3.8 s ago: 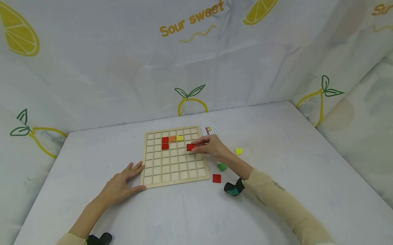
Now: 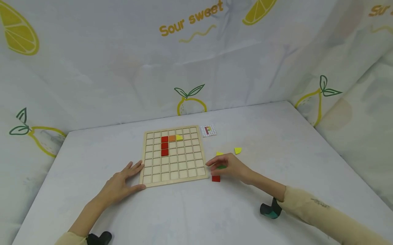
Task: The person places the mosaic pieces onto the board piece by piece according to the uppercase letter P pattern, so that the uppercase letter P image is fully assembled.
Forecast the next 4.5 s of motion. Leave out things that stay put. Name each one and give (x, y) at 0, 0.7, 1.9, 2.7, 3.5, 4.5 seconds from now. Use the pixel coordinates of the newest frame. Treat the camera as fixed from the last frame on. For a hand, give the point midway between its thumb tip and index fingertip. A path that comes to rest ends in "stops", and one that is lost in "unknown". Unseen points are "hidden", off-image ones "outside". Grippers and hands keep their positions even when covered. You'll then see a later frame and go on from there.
red square tile: (216, 178) (217, 183) (205, 175) (178, 160) (170, 159) (165, 159)
right hand: (214, 170) (223, 180) (210, 177) (182, 160) (174, 158) (170, 160)

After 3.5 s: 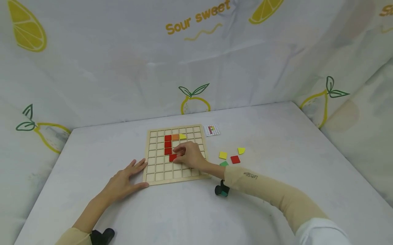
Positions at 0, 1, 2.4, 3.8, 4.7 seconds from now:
right hand: (177, 157) (174, 159) (222, 150) (245, 160) (245, 164)

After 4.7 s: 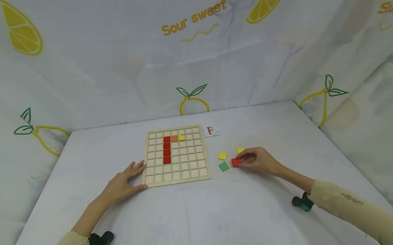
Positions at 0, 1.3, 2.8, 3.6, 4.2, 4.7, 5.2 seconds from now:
red square tile: (236, 162) (202, 165) (170, 167) stops
right hand: (244, 164) (208, 166) (175, 168) (175, 168) (174, 168) (188, 165) (223, 156)

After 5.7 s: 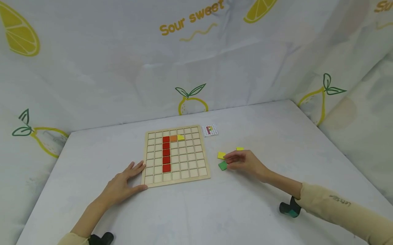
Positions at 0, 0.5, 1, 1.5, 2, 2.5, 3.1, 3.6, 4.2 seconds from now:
green square tile: (223, 165) (222, 167) (221, 164) (215, 160) (201, 155) (188, 152) (178, 150) (174, 152) (174, 152)
right hand: (231, 163) (230, 167) (229, 166) (222, 162) (208, 157) (194, 152) (184, 151) (180, 151) (181, 151)

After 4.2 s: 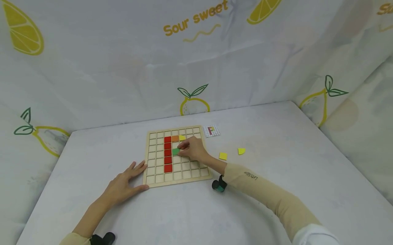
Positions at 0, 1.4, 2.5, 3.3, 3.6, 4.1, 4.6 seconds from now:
yellow quarter-circle tile: (241, 151) (241, 151) (239, 151) (238, 150) (239, 149) (232, 148) (210, 149)
right hand: (182, 151) (249, 149) (245, 152) (244, 152) (245, 151) (238, 150) (215, 151)

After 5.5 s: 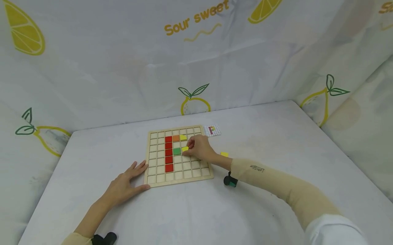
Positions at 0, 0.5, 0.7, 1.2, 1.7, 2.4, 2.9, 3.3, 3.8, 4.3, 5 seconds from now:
yellow square tile: (225, 154) (225, 154) (225, 154) (225, 154) (225, 154) (225, 154) (225, 154) (226, 151) (222, 145) (215, 141) (197, 141)
right hand: (190, 152) (190, 152) (191, 151) (195, 147) (224, 140) (231, 157) (231, 156) (233, 152) (228, 146) (221, 140) (203, 140)

